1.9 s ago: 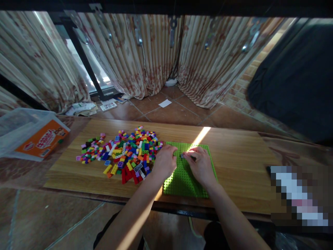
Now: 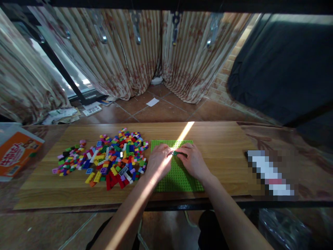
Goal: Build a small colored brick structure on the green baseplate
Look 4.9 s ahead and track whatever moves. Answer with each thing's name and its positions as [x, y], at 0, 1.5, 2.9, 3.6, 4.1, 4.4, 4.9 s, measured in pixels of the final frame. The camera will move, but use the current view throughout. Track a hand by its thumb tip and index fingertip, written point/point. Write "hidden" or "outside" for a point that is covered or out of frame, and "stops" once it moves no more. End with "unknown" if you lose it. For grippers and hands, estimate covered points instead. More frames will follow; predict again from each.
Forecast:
left hand: [170, 154]/[174, 152] [172, 160]/[176, 160] [166, 158]/[171, 151] [170, 162]/[175, 154] [172, 163]/[176, 158] [173, 163]/[177, 159] [170, 164]/[176, 155]

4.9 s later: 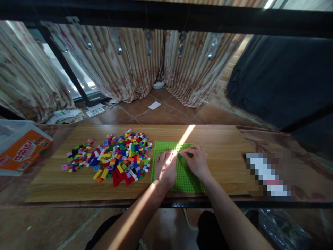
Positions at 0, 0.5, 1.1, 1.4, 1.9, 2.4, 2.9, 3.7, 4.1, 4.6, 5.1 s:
short yellow brick: hidden hidden hidden hidden hidden hidden [138, 148] [171, 155] [173, 156] stops
left hand: [172, 163]/[178, 155] [158, 151]/[161, 144] [139, 142]/[142, 136] [112, 138]/[113, 133] [85, 142]/[85, 137] [76, 145]/[79, 140] [126, 142]/[129, 140] [169, 153]/[169, 147] [169, 153]/[169, 148] [167, 154]/[169, 148] [170, 155]/[171, 147]
right hand: [183, 151]/[182, 153] [178, 155]/[176, 155] [177, 155]/[175, 153] [176, 153]/[174, 152] [133, 168]/[129, 164] [120, 172]/[121, 168] [139, 151]/[140, 150] [175, 161]/[173, 148] [174, 162]/[172, 155] [175, 161]/[172, 153] [183, 151]/[183, 148]

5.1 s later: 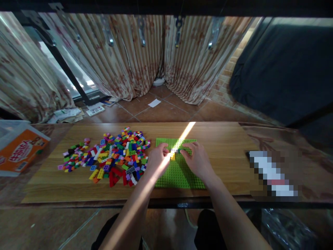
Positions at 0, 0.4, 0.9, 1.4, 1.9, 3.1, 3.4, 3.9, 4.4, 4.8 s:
tiny yellow-green brick: hidden hidden hidden hidden hidden hidden hidden hidden [190, 148] [174, 151]
left hand: [169, 154]/[170, 146] [172, 155]/[169, 146] [172, 155]/[167, 149] [172, 156]/[169, 152] [171, 153]/[170, 154] [172, 158]/[170, 159] [172, 158]/[171, 160] [171, 158]/[171, 159] [146, 143]/[148, 146] [87, 155]/[91, 155]
right hand: [183, 150]/[182, 147] [185, 150]/[183, 147] [187, 151]/[183, 148] [185, 151]/[182, 149] [185, 151]/[181, 149] [177, 152]/[175, 155] [176, 152]/[175, 154] [180, 144]/[180, 148] [181, 145]/[179, 146] [165, 149]/[165, 149]

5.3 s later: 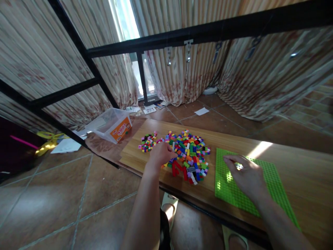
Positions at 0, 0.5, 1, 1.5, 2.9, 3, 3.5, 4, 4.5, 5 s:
tiny yellow-green brick: [239, 166] [243, 167] [242, 174] hidden [212, 162] stops
small orange brick: hidden [187, 152] [230, 165] [241, 179] [243, 177] [242, 176] [240, 176] stops
left hand: [175, 156]/[172, 154] [189, 154]/[187, 155] [233, 167]/[230, 167] [246, 180]/[236, 179] [220, 164]/[223, 165] [227, 169]/[229, 170] [235, 177]/[236, 178] [235, 174]/[234, 178] stops
right hand: [227, 159]/[224, 159] [231, 160]/[225, 159] [227, 168]/[223, 160] [238, 180]/[235, 180] [245, 180]/[242, 176] [244, 179]/[241, 178] [246, 177]/[242, 177] stops

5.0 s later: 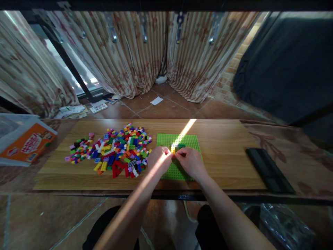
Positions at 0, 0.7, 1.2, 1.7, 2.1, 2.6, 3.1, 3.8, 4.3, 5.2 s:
long yellow brick: [104, 166] [104, 166] [104, 166] [104, 166] [104, 166] [104, 166] [104, 166] [104, 166] [103, 169] [152, 146]
left hand: [171, 154]/[170, 158] [168, 153]/[170, 158] [170, 154]/[170, 149] [167, 152]/[170, 151] [166, 152]/[170, 149] [148, 141]/[153, 139] [111, 130]/[116, 133] [65, 138]/[67, 138] [64, 138]/[66, 137] [111, 133]/[113, 132]
right hand: [178, 154]/[175, 158] [182, 149]/[179, 153] [185, 145]/[183, 148] [183, 146]/[180, 148] [181, 145]/[179, 148] [179, 144]/[177, 146] [148, 159]/[145, 160] [108, 177]/[104, 170] [103, 174]/[100, 166] [148, 149]/[149, 147]

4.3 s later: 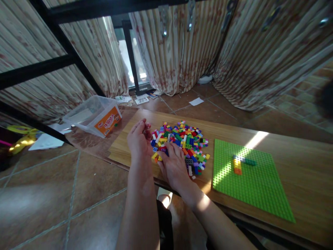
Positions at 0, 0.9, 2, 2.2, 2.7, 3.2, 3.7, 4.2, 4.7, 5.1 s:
long yellow brick: [160, 158] [226, 150] [245, 170] [246, 170] [245, 170] [244, 171] [247, 171] stops
left hand: [144, 121]/[144, 121] [185, 126]/[183, 125] [236, 165]/[234, 169] [235, 165]/[234, 169] [238, 167]/[230, 167] [237, 168]/[231, 167] [239, 167]/[233, 168] [236, 151]/[232, 159] [190, 128]/[188, 132] [188, 134]/[189, 137]
right hand: [159, 162]/[157, 154] [221, 153]/[220, 150] [246, 174]/[241, 169] [248, 173]/[243, 170] [248, 172]/[242, 171] [246, 172]/[241, 171] [254, 169]/[249, 166] [255, 157]/[248, 157] [208, 158]/[204, 155] [199, 155]/[195, 145]

